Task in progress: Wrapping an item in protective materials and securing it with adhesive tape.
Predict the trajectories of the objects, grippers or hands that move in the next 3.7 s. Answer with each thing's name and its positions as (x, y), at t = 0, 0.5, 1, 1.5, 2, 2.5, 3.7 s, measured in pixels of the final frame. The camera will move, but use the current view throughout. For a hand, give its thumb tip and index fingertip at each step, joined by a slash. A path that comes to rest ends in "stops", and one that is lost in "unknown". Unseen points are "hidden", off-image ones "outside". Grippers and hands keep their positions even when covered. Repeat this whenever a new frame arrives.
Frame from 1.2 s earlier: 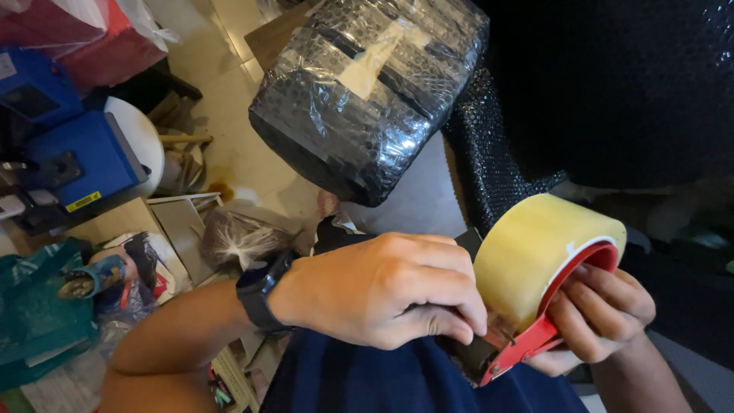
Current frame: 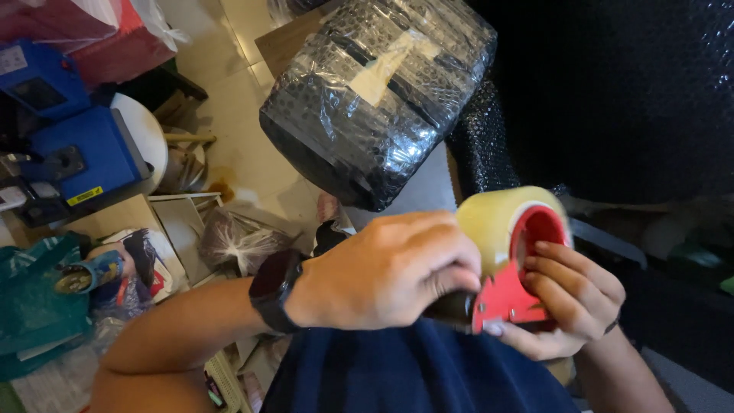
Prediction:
red tape dispenser with clear tape roll: (507, 262) (500, 249) (461, 124) (462, 125) (509, 178) (496, 181) (426, 206)
left hand: (482, 284)/(467, 277) (296, 51)/(302, 61) (305, 25)/(308, 29) (397, 35)/outside (402, 55)/(404, 13) (450, 190)/(471, 141) (262, 94)/(285, 77)
right hand: (486, 322)/(528, 279) (491, 290)/(499, 245) (463, 159)/(452, 106) (466, 155)/(458, 102) (517, 204)/(501, 161) (474, 164)/(461, 158) (491, 56)/(501, 24)

